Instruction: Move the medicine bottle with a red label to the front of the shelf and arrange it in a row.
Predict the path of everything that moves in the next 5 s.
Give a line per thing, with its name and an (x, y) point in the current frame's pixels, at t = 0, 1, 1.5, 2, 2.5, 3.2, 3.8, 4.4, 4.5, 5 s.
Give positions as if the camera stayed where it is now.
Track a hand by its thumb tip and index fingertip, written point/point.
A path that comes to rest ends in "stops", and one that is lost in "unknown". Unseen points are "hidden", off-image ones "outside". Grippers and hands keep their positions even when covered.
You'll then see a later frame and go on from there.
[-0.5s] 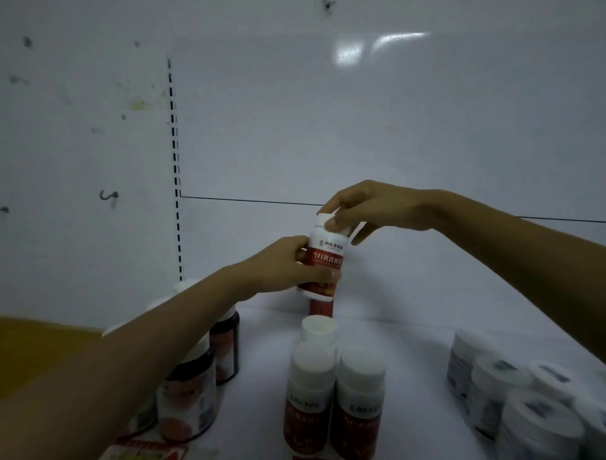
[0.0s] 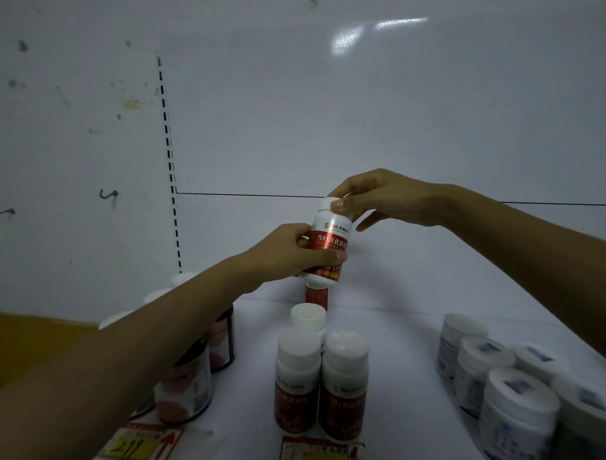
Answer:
white medicine bottle with red label: (328, 242) (354, 308) (341, 320) (346, 321) stops
white medicine bottle with red label: (316, 295) (316, 295) (316, 295) (316, 295) (316, 295) (320, 288) (298, 220) (172, 287) (178, 282) (268, 241)
left hand: (343, 252)/(334, 237) (350, 313)/(340, 286) (341, 333)/(330, 317) (338, 315)/(332, 321) (324, 293)/(319, 294) (304, 262)/(300, 252) (319, 243)/(303, 212) (230, 316)/(187, 277) (227, 307)/(186, 271) (279, 283)/(255, 247)
right hand: (332, 207)/(326, 207) (348, 285)/(346, 281) (340, 321)/(333, 315) (342, 323)/(331, 312) (332, 287)/(329, 297) (314, 279)/(311, 262) (328, 184)/(339, 165) (254, 246)/(254, 232) (249, 237)/(254, 225) (286, 209)/(294, 194)

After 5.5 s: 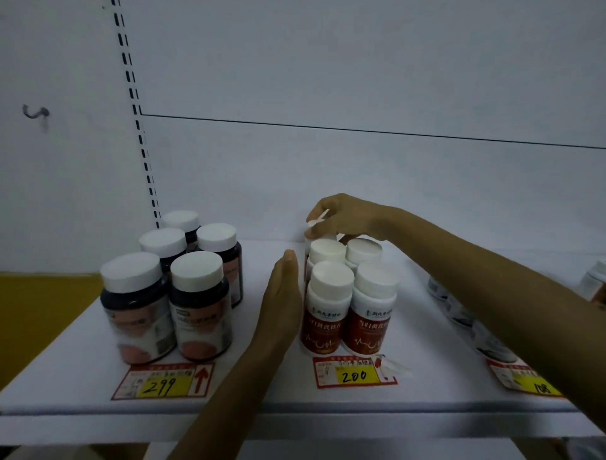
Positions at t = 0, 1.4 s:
white medicine bottle with red label: (312, 248) (326, 239)
left hand: (290, 254)/(289, 245) (304, 265)/(328, 254)
right hand: (304, 235)/(308, 226) (404, 259)/(371, 261)

